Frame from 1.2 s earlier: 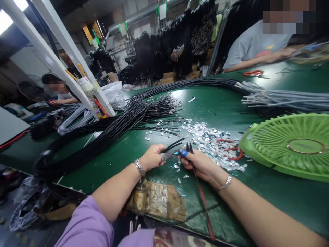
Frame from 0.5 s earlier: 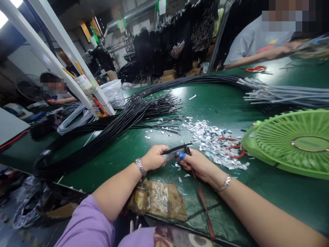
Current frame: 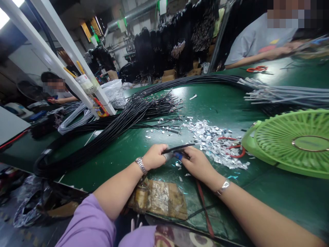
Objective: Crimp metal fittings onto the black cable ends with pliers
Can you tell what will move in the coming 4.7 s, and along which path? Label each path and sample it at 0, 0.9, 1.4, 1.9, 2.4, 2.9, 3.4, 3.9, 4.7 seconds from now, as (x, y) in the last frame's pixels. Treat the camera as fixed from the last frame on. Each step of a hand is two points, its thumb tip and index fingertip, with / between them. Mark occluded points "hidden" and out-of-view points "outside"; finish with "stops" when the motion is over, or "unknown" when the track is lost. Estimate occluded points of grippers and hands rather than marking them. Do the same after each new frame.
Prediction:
black cable bunch: (172, 150) (172, 147) (171, 146) (169, 143) (171, 148) (171, 148) (172, 153) (173, 154) (174, 151)
small pliers with red strap: (186, 155) (194, 147) (191, 149) (204, 142) (193, 147) (192, 148) (189, 150) (189, 157) hidden
right hand: (176, 154)/(176, 155) (178, 147)/(186, 152) (176, 152)/(182, 154) (190, 145)/(193, 142) (180, 149)/(181, 154) (180, 153)/(180, 155) (178, 155)/(180, 158) (176, 158)/(183, 161) unknown

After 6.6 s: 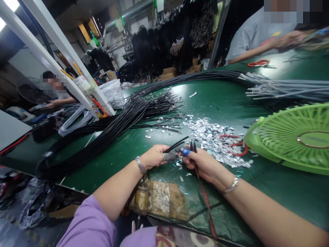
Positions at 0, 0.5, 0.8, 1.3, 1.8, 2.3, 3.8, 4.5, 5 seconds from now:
right hand: (178, 151)/(182, 153) (180, 151)/(184, 154) (180, 154)/(182, 153) (180, 152)/(181, 155) (178, 155)/(185, 155) (178, 155)/(180, 150) (177, 151)/(181, 154) (179, 158)/(180, 156) (179, 158)/(180, 157)

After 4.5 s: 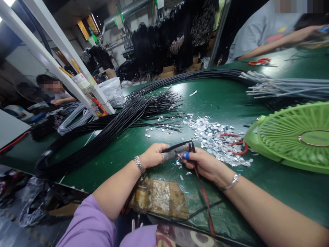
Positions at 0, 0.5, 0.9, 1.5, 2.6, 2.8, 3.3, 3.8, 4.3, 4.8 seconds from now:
black cable bunch: (172, 148) (171, 148) (172, 151) (171, 144) (171, 145) (172, 147) (171, 145) (173, 151) (128, 175) (130, 246)
small pliers with red strap: (192, 149) (192, 149) (191, 149) (195, 149) (187, 156) (188, 154) (194, 151) (201, 143) (185, 176) hidden
left hand: (178, 157)/(175, 158) (179, 158)/(175, 159) (176, 158)/(173, 159) (178, 153)/(171, 156) (178, 152)/(171, 155) (178, 156)/(171, 158) (178, 154)/(171, 156) (169, 154)/(167, 155) (140, 191)/(137, 186) outside
right hand: (179, 156)/(180, 155) (179, 157)/(180, 155) (179, 155)/(181, 157) (178, 151)/(180, 150) (184, 155)/(179, 152) (182, 155)/(179, 152) (176, 155)/(179, 148) (182, 145)/(183, 143) (180, 171)/(170, 170) outside

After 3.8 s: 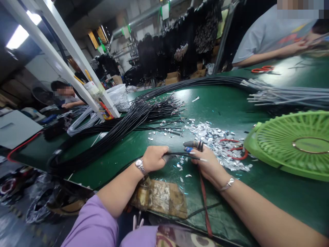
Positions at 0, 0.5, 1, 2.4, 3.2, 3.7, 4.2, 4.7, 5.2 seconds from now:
black cable bunch: (175, 154) (132, 172) (132, 237) (125, 226) (128, 230) outside (107, 236) (87, 219) (66, 201)
small pliers with red strap: (200, 147) (185, 177) hidden (153, 245) (152, 244) outside (178, 180) (141, 156) (167, 160)
pink clothespin: (138, 222) (138, 222) hidden (143, 226) (142, 225) (139, 225) stops
left hand: (170, 156)/(169, 157) (142, 185)/(140, 183) outside outside/(136, 243) outside outside (117, 238)/(123, 243) (94, 219)/(101, 219) (69, 200)/(79, 199)
right hand: (183, 148)/(184, 147) (181, 172)/(171, 171) outside (140, 222)/(147, 233) (142, 223)/(148, 231) (171, 239)/outside (191, 178)/(185, 178) (146, 155)/(148, 152) (178, 154)/(175, 154)

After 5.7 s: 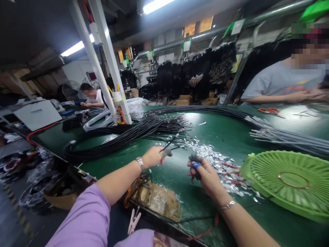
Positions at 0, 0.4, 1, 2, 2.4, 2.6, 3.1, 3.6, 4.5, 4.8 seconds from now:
black cable bunch: (166, 146) (181, 159) (175, 159) (182, 172) (182, 171) (177, 162) (175, 155) (180, 163) (176, 158) (177, 164)
small pliers with red strap: (195, 169) (193, 165) (183, 164) (181, 167) (182, 166) (184, 166) (195, 172) (193, 171) stops
left hand: (170, 150)/(169, 158) (187, 165)/(180, 171) (178, 162)/(173, 165) (170, 167)/(174, 167) (172, 167)/(174, 166) (177, 165)/(174, 166) (182, 163)/(176, 167) (184, 170)/(178, 175) (182, 163)/(176, 168) (178, 167)/(174, 170)
right hand: (190, 160)/(189, 160) (185, 163)/(187, 165) (184, 166)/(180, 172) (181, 167)/(182, 175) (180, 168)/(183, 175) (180, 167)/(184, 176) (187, 170)/(184, 166) (182, 170)/(187, 174) (185, 164)/(185, 165) (184, 166)/(186, 170)

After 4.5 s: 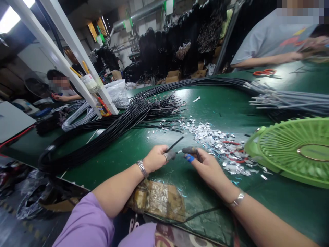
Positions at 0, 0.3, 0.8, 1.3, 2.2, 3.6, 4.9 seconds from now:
black cable bunch: (172, 147) (173, 153) (172, 156) (175, 149) (174, 146) (179, 158) (174, 146)
left hand: (178, 152)/(173, 159) (175, 157)/(171, 161) (178, 161)/(173, 164) (182, 157)/(174, 160) (182, 154)/(174, 158) (174, 160)/(173, 160) (183, 153)/(174, 158)
right hand: (183, 154)/(183, 153) (182, 156)/(185, 159) (183, 155)/(189, 160) (184, 156)/(186, 146) (181, 155)/(185, 148) (179, 160)/(183, 163) (179, 157)/(184, 160)

